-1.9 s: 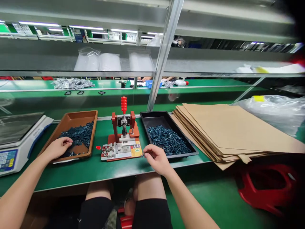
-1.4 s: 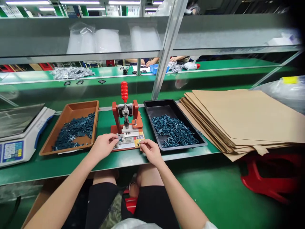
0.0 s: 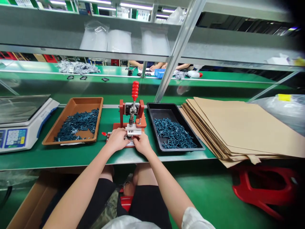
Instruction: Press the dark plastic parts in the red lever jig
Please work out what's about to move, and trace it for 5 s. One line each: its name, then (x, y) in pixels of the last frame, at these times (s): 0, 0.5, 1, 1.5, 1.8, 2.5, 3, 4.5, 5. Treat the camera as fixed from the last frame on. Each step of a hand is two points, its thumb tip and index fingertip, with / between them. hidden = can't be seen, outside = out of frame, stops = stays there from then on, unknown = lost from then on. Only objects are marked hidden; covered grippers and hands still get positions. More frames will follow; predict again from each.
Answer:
large red ribbed lever handle: (135, 91) (135, 91) (135, 91) (137, 108) (132, 90) (135, 91) stops
left hand: (130, 140)/(130, 137) (121, 125)/(119, 117) (134, 101)/(123, 84) (142, 113)/(148, 102) (137, 87)/(134, 74) (106, 128)/(112, 128) (109, 181)/(113, 173) (84, 127)/(82, 127) (82, 124)/(81, 123)
right hand: (133, 136)/(129, 134) (135, 136)/(131, 133) (135, 136)/(130, 132) (136, 137)/(131, 135) (134, 135)/(129, 133) (132, 137)/(128, 132) (115, 178)/(112, 182) (160, 142)/(158, 138) (161, 136)/(158, 133)

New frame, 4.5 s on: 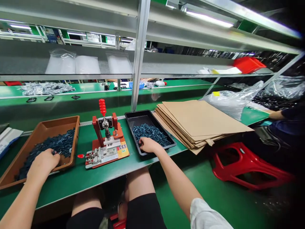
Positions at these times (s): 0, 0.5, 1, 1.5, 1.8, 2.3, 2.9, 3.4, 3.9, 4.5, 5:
large red ribbed lever handle: (102, 107) (102, 107) (102, 107) (102, 107) (102, 107) (102, 107) (102, 107) (102, 107) (102, 107) (102, 107) (106, 131)
flat dark plastic piece: hidden (54, 149) (88, 150) hidden hidden hidden hidden hidden hidden hidden hidden
thin dark plastic pin: hidden (138, 138) (128, 150) (122, 154) (121, 154) (121, 147) hidden hidden hidden hidden hidden
left hand: (58, 153)/(55, 154) (55, 151)/(54, 149) (85, 153)/(86, 152) (109, 151)/(110, 150) (108, 150)/(110, 151) (110, 152)/(111, 149) (112, 155)/(112, 151) (111, 155)/(112, 151) (88, 143)/(86, 137) (93, 137)/(90, 130) (118, 133)/(118, 126)
right hand: (141, 149)/(139, 145) (141, 142)/(138, 141) (129, 154)/(126, 152) (123, 156)/(122, 157) (123, 155)/(120, 154) (121, 148)/(119, 149) (114, 151)/(111, 150) (115, 150)/(110, 150) stops

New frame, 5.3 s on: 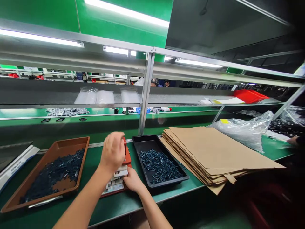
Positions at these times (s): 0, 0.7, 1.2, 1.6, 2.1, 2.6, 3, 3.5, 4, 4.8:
large red ribbed lever handle: (117, 140) (118, 131) stops
small red toggle clamp handle: hidden (99, 177) (88, 178) stops
flat dark plastic piece: hidden hidden hidden hidden hidden hidden hidden (57, 167) (101, 174) hidden
thin dark plastic pin: hidden hidden hidden hidden hidden hidden (151, 160) (142, 167) (127, 175) (127, 176)
left hand: (122, 139)/(125, 133) (101, 174)/(102, 171) (98, 207)/(91, 195) outside (51, 197)/(55, 191) (60, 179)/(62, 179) (58, 174)/(58, 176) (56, 168)/(56, 166) (98, 174)/(99, 173) (115, 176)/(116, 176)
right hand: (123, 174)/(118, 173) (119, 177)/(116, 167) (118, 194)/(115, 192) (135, 184)/(131, 180) (147, 169)/(145, 170) (147, 163)/(145, 166) (151, 159)/(150, 160) (142, 169)/(139, 167) (129, 178)/(125, 175) (130, 177)/(125, 175)

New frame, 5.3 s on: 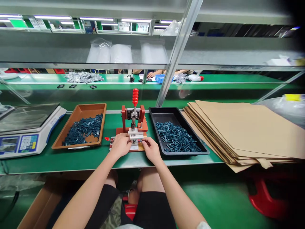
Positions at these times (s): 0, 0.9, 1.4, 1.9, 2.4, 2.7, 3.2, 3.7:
left hand: (131, 142)/(131, 143) (124, 134)/(126, 133) (123, 135)/(126, 137) (128, 139)/(129, 141) (129, 139)/(130, 141) (128, 139)/(130, 140) (131, 145)/(132, 140) (131, 144)/(132, 141)
right hand: (143, 142)/(141, 141) (144, 143)/(141, 143) (144, 142)/(142, 142) (144, 142)/(142, 142) (144, 142)/(142, 142) (144, 143)/(142, 143) (139, 142)/(136, 141) (136, 141)/(132, 140)

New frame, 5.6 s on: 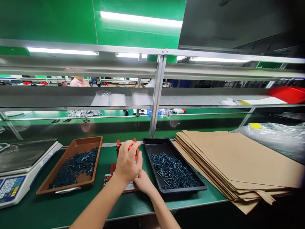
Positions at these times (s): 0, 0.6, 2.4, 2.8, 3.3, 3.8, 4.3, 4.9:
large red ribbed lever handle: (130, 148) (129, 132) stops
flat dark plastic piece: hidden hidden hidden (80, 164) (117, 173) hidden hidden hidden
thin dark plastic pin: hidden hidden hidden (165, 163) (139, 183) (140, 180) hidden hidden
left hand: (138, 149)/(139, 141) (119, 171)/(118, 163) unknown

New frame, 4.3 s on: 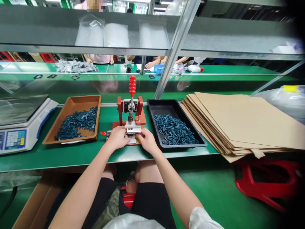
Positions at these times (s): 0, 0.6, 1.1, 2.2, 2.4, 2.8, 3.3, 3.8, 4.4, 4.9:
large red ribbed lever handle: (132, 86) (132, 86) (132, 86) (135, 89) (133, 113) (134, 88) stops
left hand: (129, 137)/(129, 134) (129, 138)/(129, 134) (115, 130)/(112, 124) (148, 93)/(148, 89) (148, 118)/(150, 115) (144, 87)/(145, 77) (119, 129)/(120, 126) (106, 128)/(109, 125) (94, 190)/(100, 188) (74, 155)/(78, 152)
right hand: (137, 135)/(135, 135) (133, 135)/(129, 135) (134, 135)/(129, 132) (134, 134)/(131, 132) unknown

